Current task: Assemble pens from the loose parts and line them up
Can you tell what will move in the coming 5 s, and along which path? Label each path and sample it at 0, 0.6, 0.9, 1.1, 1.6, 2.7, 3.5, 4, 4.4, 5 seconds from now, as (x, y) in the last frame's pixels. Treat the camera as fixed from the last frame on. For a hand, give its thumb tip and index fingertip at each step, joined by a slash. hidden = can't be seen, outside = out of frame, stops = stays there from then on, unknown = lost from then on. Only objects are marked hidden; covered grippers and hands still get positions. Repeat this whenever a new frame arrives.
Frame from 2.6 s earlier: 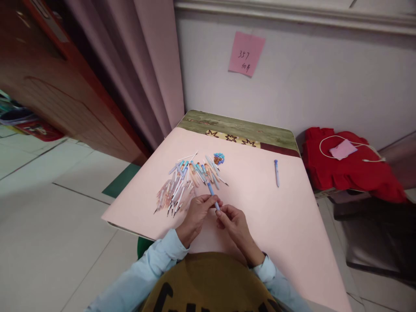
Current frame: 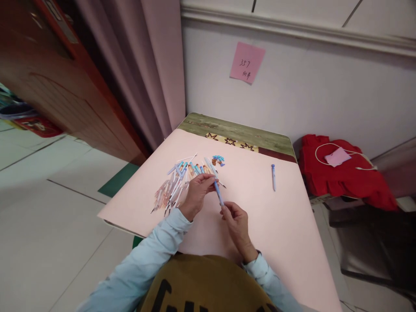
lavender-blue pen: (219, 194) (219, 192) (231, 189) (260, 181) (273, 177) stops
small blue pen topper: (215, 179) (216, 177) (230, 174) (261, 167) (273, 165) stops
white ink refill: (222, 184) (222, 184) (222, 184) (222, 184) (222, 184) (222, 184) (214, 180) (214, 180) (213, 181) (219, 185)
lavender pen barrel: hidden hidden hidden hidden hidden hidden hidden hidden (176, 178) (211, 180)
left hand: (216, 178)/(215, 178) (213, 173)/(216, 177) (215, 182)/(219, 188) (220, 202)/(221, 207) (221, 208)/(223, 209) (219, 209)/(222, 210) (208, 197)/(208, 196) (167, 170)/(166, 170) (183, 170)/(175, 175) (214, 178)/(213, 182)
right hand: (224, 207)/(221, 206) (223, 208)/(224, 207) (235, 204)/(234, 202) (260, 196)/(260, 195) (280, 185)/(281, 187) (236, 180)/(234, 181) (219, 189)/(219, 191) (219, 185)/(222, 195) (220, 185)/(223, 194) (225, 184)/(222, 188)

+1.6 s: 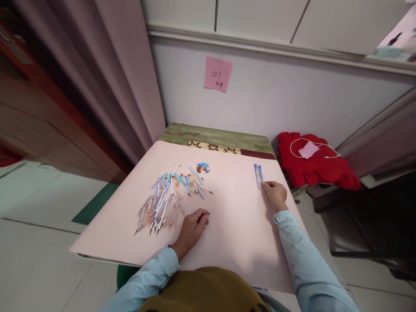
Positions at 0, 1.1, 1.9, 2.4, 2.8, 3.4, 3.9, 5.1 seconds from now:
lavender pen barrel: hidden hidden hidden hidden (160, 192) (195, 189) (197, 192) (196, 201)
left hand: (209, 216)/(211, 217) (207, 217)/(210, 218) (194, 208)/(194, 207) (150, 186)/(149, 186) (167, 183)/(159, 190) (198, 188)/(198, 191) (203, 192)/(202, 192) (192, 187)/(188, 180)
right hand: (264, 183)/(265, 185) (221, 185)/(220, 186) (206, 197)/(207, 199) (206, 193)/(210, 202) (206, 193)/(211, 202) (210, 192)/(209, 196) (205, 196)/(205, 198) (206, 193)/(204, 193)

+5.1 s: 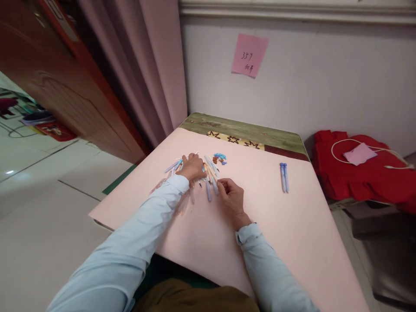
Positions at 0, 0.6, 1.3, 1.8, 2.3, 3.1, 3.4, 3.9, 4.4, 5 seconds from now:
short blue pen grip section: hidden (211, 185) (215, 206) (219, 230) (219, 222) (219, 220) (218, 218) stops
left hand: (205, 175)/(202, 168) (213, 197)/(210, 180) (213, 198)/(216, 196) (225, 224)/(232, 222) (223, 215)/(229, 212) (222, 213)/(228, 210) (222, 212)/(228, 207) stops
right hand: (219, 184)/(217, 183) (211, 190)/(212, 188) (227, 182)/(227, 183) (230, 188)/(229, 191) (228, 185)/(229, 187) (227, 186)/(228, 189) (225, 187)/(226, 190) (223, 191)/(221, 188) (225, 188)/(224, 188) (231, 186)/(229, 186)

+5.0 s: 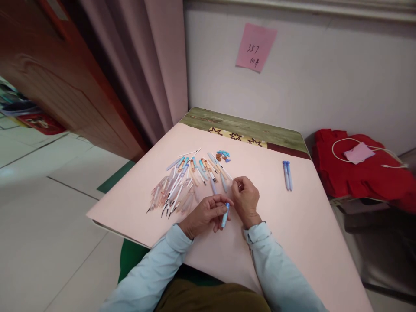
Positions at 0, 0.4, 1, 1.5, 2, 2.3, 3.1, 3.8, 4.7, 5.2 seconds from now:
white ink refill: (227, 175) (226, 176) (233, 171) (238, 170) (240, 183) (238, 178) (224, 196) hidden (236, 179) (240, 177)
short blue pen grip section: (225, 215) (214, 196) (222, 202) (209, 191) (211, 191) (216, 196) (219, 218) (210, 191) (209, 197) (215, 201)
pale blue pen barrel: (224, 183) (224, 183) (224, 183) (224, 183) (224, 183) (224, 183) (224, 183) (222, 185) (214, 196) (221, 202)
left hand: (229, 208)/(233, 204) (213, 189)/(216, 187) (220, 196)/(222, 192) (208, 185)/(213, 185) (212, 190)/(213, 184) (216, 195)/(218, 192) (218, 219)/(221, 216) (211, 189)/(215, 188) (217, 194)/(218, 197) (223, 203)/(223, 206)
right hand: (237, 183)/(234, 184) (233, 185)/(232, 182) (239, 182)/(238, 180) (242, 180)/(239, 175) (246, 179)/(242, 181) (237, 181)/(234, 182) (219, 196)/(221, 196) (228, 189)/(229, 190) (234, 184)/(234, 179) (245, 180)/(240, 175)

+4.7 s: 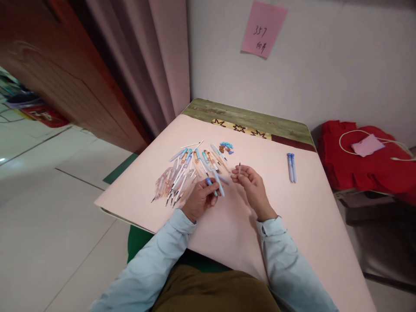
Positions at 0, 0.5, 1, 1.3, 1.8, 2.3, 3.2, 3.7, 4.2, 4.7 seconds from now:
white ink refill: (239, 170) (243, 168) (254, 169) (252, 171) (243, 174) hidden hidden hidden hidden hidden
short blue pen grip section: (212, 187) (218, 191) (219, 191) (219, 191) (219, 191) (213, 184) (217, 181) (227, 197) (228, 205) (224, 203)
pale blue pen barrel: (218, 183) (225, 190) (231, 192) (233, 192) (233, 191) (224, 178) (241, 172) (239, 172) hidden hidden
left hand: (220, 183)/(220, 187) (226, 192)/(226, 195) (228, 194)/(233, 197) (228, 194)/(233, 197) (228, 194)/(233, 198) (222, 183)/(223, 186) (221, 184)/(219, 171) (231, 199)/(235, 187) (231, 213)/(229, 205) (228, 210)/(226, 204)
right hand: (237, 174)/(237, 169) (248, 171)/(243, 166) (262, 162)/(256, 166) (259, 162)/(253, 168) (247, 168)/(240, 171) (223, 183)/(221, 181) (242, 171)/(241, 170) (242, 176)/(243, 175) (215, 167)/(213, 167) (202, 165)/(200, 166)

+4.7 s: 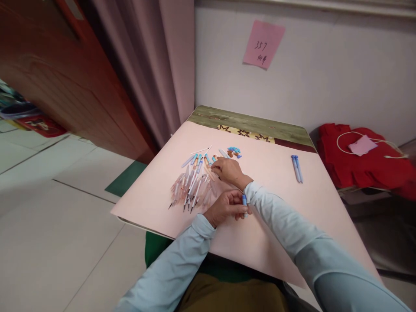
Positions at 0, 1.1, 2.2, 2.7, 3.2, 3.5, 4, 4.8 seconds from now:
short blue pen grip section: (244, 204) (248, 223) (249, 223) (250, 223) (251, 224) (249, 224) stops
left hand: (251, 210)/(246, 205) (251, 230)/(250, 221) (249, 229)/(251, 224) (251, 230)/(251, 222) (251, 231)/(252, 224) (251, 231)/(253, 226) stops
right hand: (215, 169)/(213, 170) (213, 174)/(209, 174) (213, 169)/(211, 170) (230, 175)/(230, 178) (221, 169)/(220, 171) (198, 163)/(195, 165) (193, 162)/(192, 164) (197, 145)/(197, 146)

